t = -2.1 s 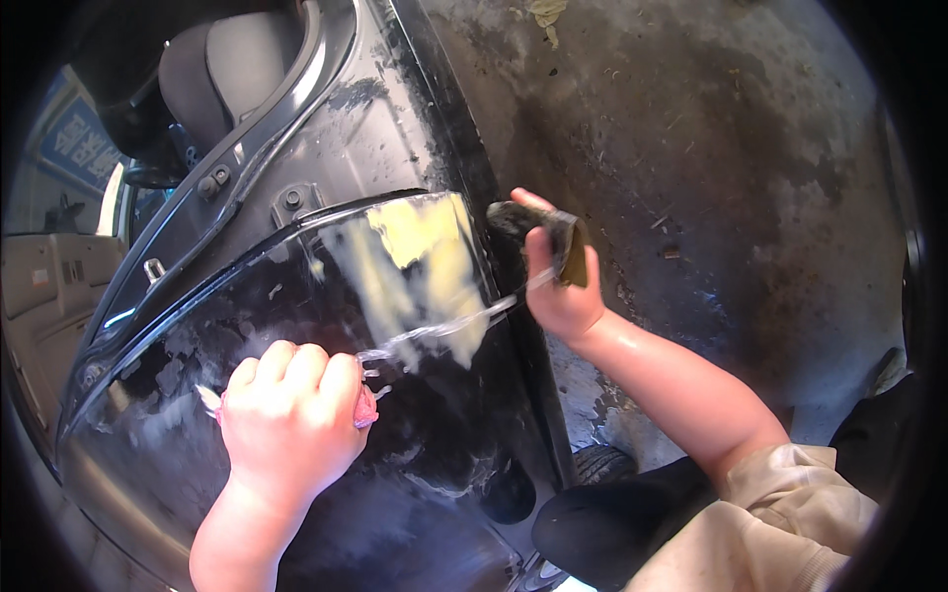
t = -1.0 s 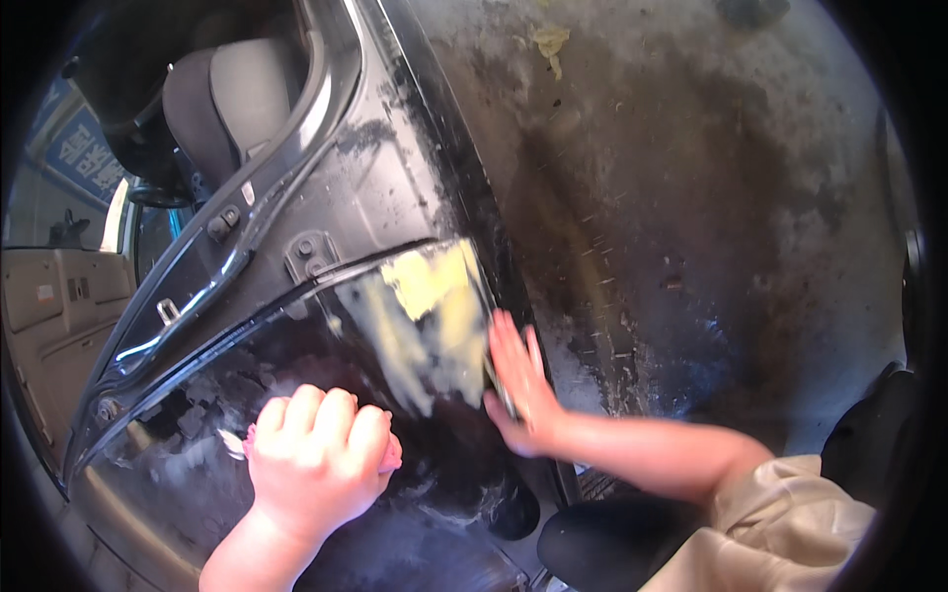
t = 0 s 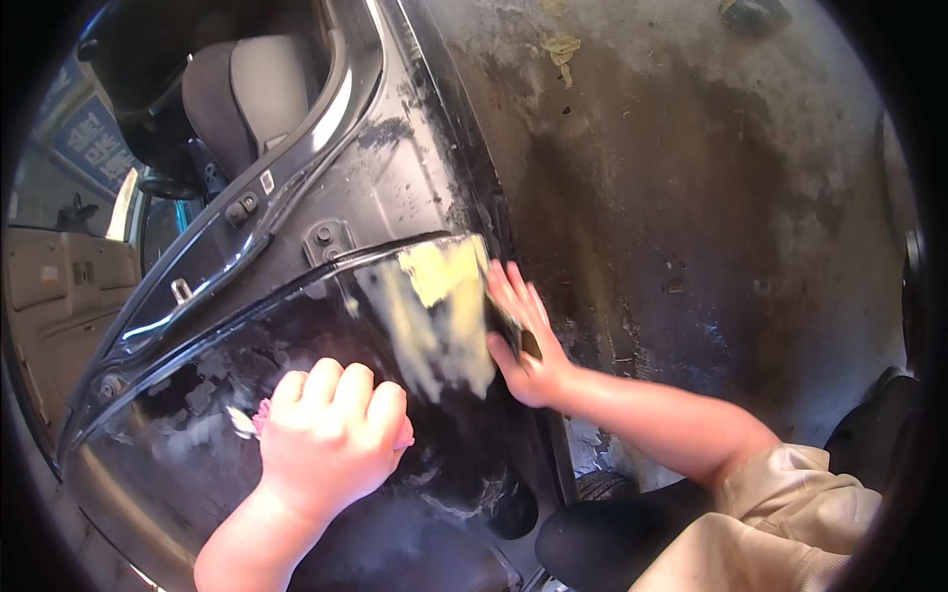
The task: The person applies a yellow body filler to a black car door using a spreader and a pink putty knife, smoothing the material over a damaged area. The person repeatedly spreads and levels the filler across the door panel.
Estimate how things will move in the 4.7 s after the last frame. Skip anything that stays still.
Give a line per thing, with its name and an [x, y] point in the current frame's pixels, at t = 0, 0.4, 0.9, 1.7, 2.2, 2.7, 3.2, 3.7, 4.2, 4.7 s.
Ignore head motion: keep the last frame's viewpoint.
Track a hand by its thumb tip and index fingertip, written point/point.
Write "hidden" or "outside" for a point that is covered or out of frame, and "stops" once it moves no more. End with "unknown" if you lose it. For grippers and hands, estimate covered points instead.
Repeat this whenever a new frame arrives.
pink cloth: [403, 434] [405, 431] [391, 429] [391, 430] [397, 425] [394, 417] [392, 395] [304, 324] [279, 356] [219, 331]
dark folded sandpaper: [512, 332] [521, 332] [497, 291] [515, 312] [502, 242] [514, 450] [498, 442] [424, 359] [411, 331] [282, 186]
left hand: [377, 413]/[368, 422] [376, 410]/[372, 417] [371, 405]/[362, 416] [374, 404]/[364, 420] [381, 403]/[370, 411] [376, 394]/[366, 400] [373, 376]/[364, 379] [295, 309]/[278, 309] [319, 338]/[306, 308] [241, 279]/[216, 289]
right hand: [487, 337]/[485, 277] [489, 345]/[489, 283] [466, 310]/[473, 253] [486, 330]/[477, 276] [463, 270]/[457, 221] [486, 457]/[465, 422] [469, 450]/[441, 413] [389, 377]/[344, 322] [370, 372]/[316, 307] [380, 415]/[367, 302]

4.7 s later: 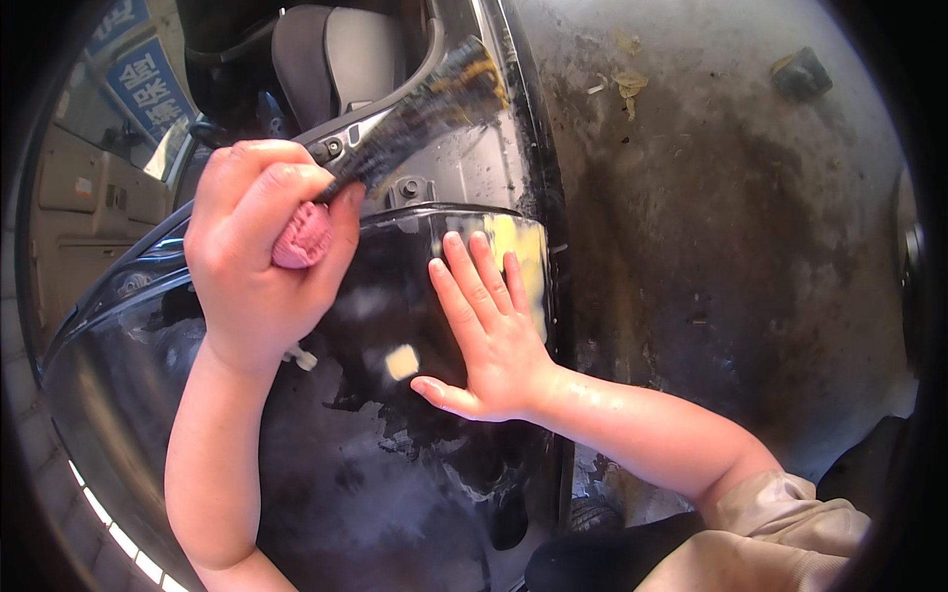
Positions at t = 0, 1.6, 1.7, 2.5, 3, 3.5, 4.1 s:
pink cloth: [302, 237] [277, 270] [270, 266] [305, 208] [312, 191] [311, 170] [310, 171]
dark folded sandpaper: [415, 118] [501, 271] [501, 272] hidden hidden hidden hidden
left hand: [339, 195]/[320, 190] [403, 247]/[381, 245] [395, 235]/[372, 233] [394, 215]/[372, 211] [388, 207]/[379, 214] [395, 210]/[391, 213] [405, 213]/[402, 210]
right hand: [418, 380]/[436, 262] [506, 262]/[470, 202] [505, 276]/[466, 222] [514, 311]/[451, 252] [523, 309]/[470, 239] [525, 276]/[461, 214] [525, 269]/[467, 205]

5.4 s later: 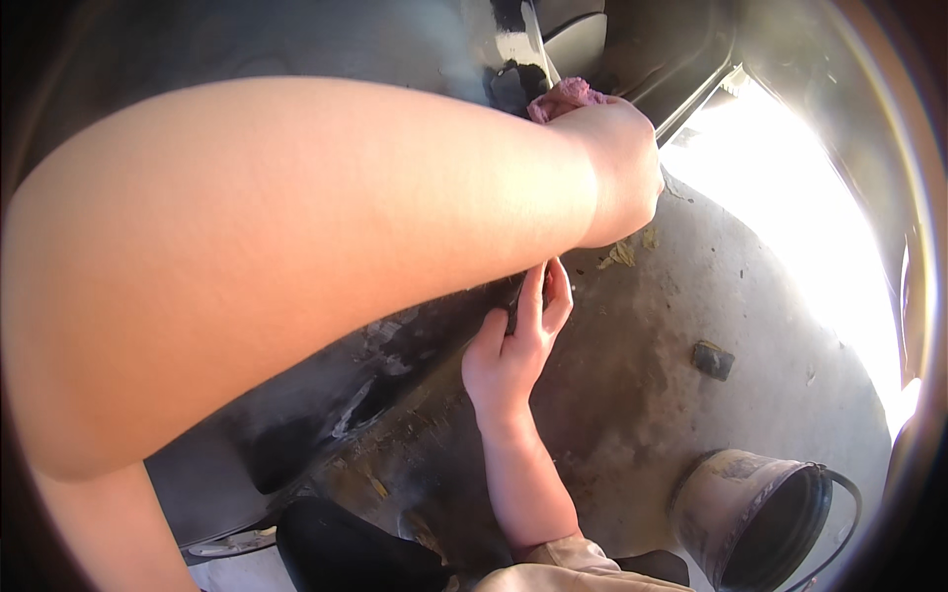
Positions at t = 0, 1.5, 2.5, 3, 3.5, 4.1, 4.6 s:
pink cloth: [566, 99] [526, 96] [547, 209] [548, 205] [542, 204] [545, 207] [550, 209]
left hand: [559, 180]/[552, 173] [550, 185]/[540, 165] [535, 188]/[547, 175] [552, 193]/[556, 175] [546, 184]/[558, 177] [545, 189]/[568, 183] [537, 221]/[571, 212]
right hand: [511, 299]/[549, 237] [501, 301]/[541, 239] [477, 250]/[546, 215] [448, 266]/[521, 225] [471, 244]/[539, 201] [399, 305]/[503, 240] [442, 253]/[537, 222]

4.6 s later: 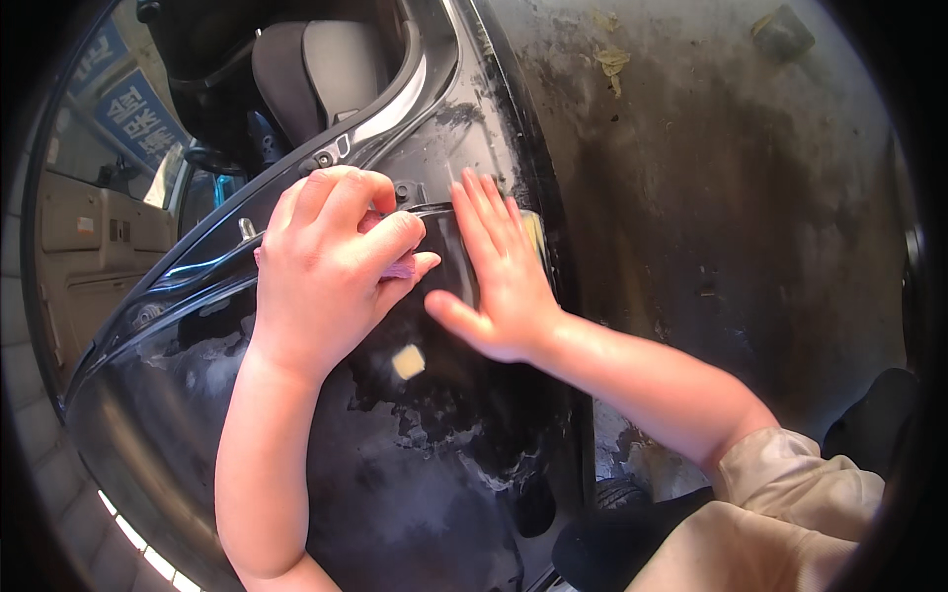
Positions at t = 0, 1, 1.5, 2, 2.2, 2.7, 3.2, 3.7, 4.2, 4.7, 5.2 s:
pink cloth: [391, 258] [313, 281] [314, 234] [487, 213] [532, 247] [480, 192] [534, 260] [560, 354] [367, 228] [346, 399] [363, 399]
dark folded sandpaper: hidden hidden [534, 353] [604, 313] [675, 272] [709, 243] [708, 243] [690, 258] [656, 255] [620, 287] [572, 298]
left hand: [411, 262]/[393, 243] [432, 312]/[416, 320] [449, 226]/[432, 222] [565, 226]/[553, 216] [588, 264]/[576, 253] [557, 182]/[543, 179] [595, 258]/[584, 254] [611, 350]/[603, 352] [473, 181]/[450, 174] [361, 373]/[350, 383] [387, 382]/[366, 392]
right hand: [432, 328]/[458, 213] [480, 330]/[511, 240] [504, 375]/[530, 318] [614, 325]/[620, 322] [672, 281]/[676, 281] [714, 242]/[715, 247] [712, 236]/[713, 240] [694, 251]/[696, 254] [665, 239]/[667, 245] [613, 278]/[622, 279] [575, 320]/[575, 279]

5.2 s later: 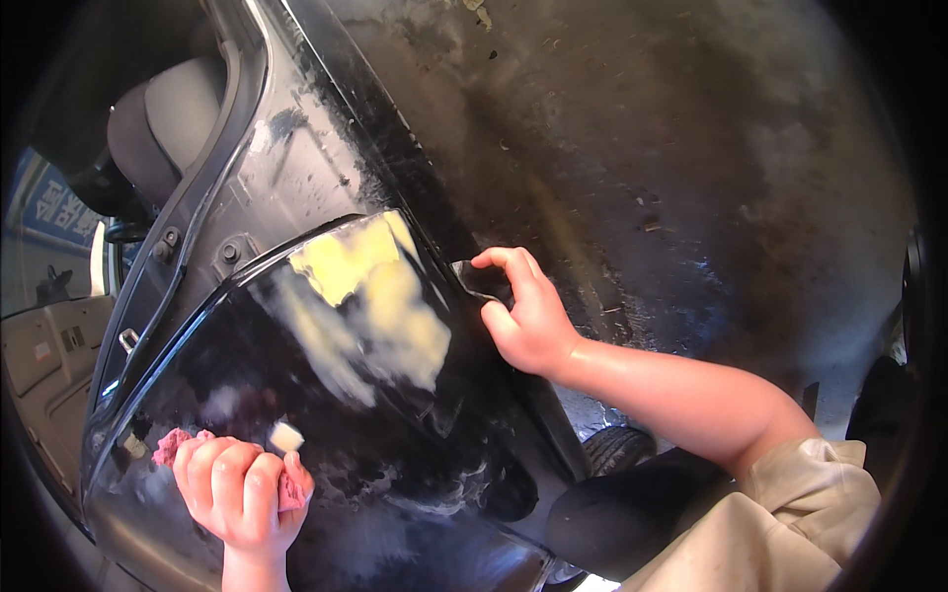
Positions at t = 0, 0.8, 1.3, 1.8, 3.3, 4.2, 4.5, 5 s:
pink cloth: [267, 474] [272, 483] [277, 485] [273, 478] [271, 471] [350, 178] [214, 476] [284, 512]
dark folded sandpaper: [481, 281] [463, 283] [460, 283] [436, 227] [424, 204] [582, 180] [526, 239] [478, 306]
left hand: [284, 450]/[267, 466] [292, 461]/[274, 479] [292, 462]/[277, 478] [290, 453]/[274, 470] [284, 438]/[249, 437] [347, 180]/[328, 167] [216, 433]/[190, 446] [295, 479]/[277, 494]
right hand: [492, 304]/[480, 258] [451, 300]/[452, 284] [446, 288]/[445, 278] [425, 262]/[423, 230] [410, 245]/[412, 204] [555, 189]/[570, 151] [516, 260]/[510, 210] [483, 347]/[461, 311]

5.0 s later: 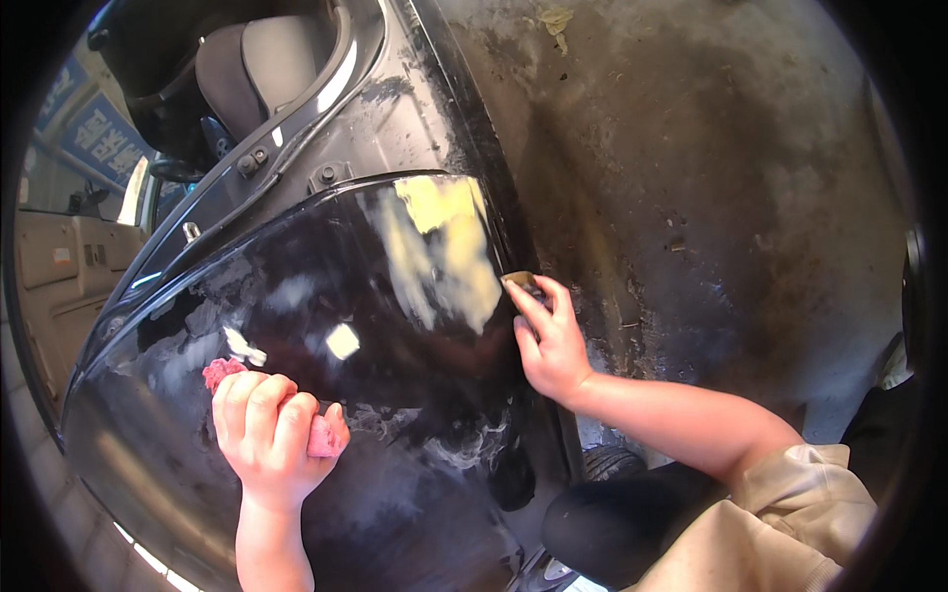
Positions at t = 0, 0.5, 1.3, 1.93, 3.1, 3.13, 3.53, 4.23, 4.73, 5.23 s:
pink cloth: [308, 429] [317, 434] [317, 429] [315, 429] [518, 238] [514, 216] [405, 200] [223, 314] stops
dark folded sandpaper: [520, 284] [513, 267] [515, 247] [511, 244] [651, 159] [659, 157] [619, 183] [487, 224] [442, 234] [496, 222]
left hand: [328, 398]/[306, 408] [330, 403]/[308, 411] [331, 401]/[305, 405] [329, 398]/[302, 400] [512, 247]/[505, 216] [505, 218]/[498, 187] [395, 206]/[390, 161] [248, 297]/[217, 281] stops
right hand: [517, 323]/[504, 285] [513, 298]/[496, 254] [515, 293]/[497, 243] [512, 279]/[495, 229] [650, 186]/[648, 140] [660, 182]/[658, 136] [617, 205]/[620, 155] [492, 251]/[462, 182] [456, 265]/[399, 188] [509, 245]/[465, 189]

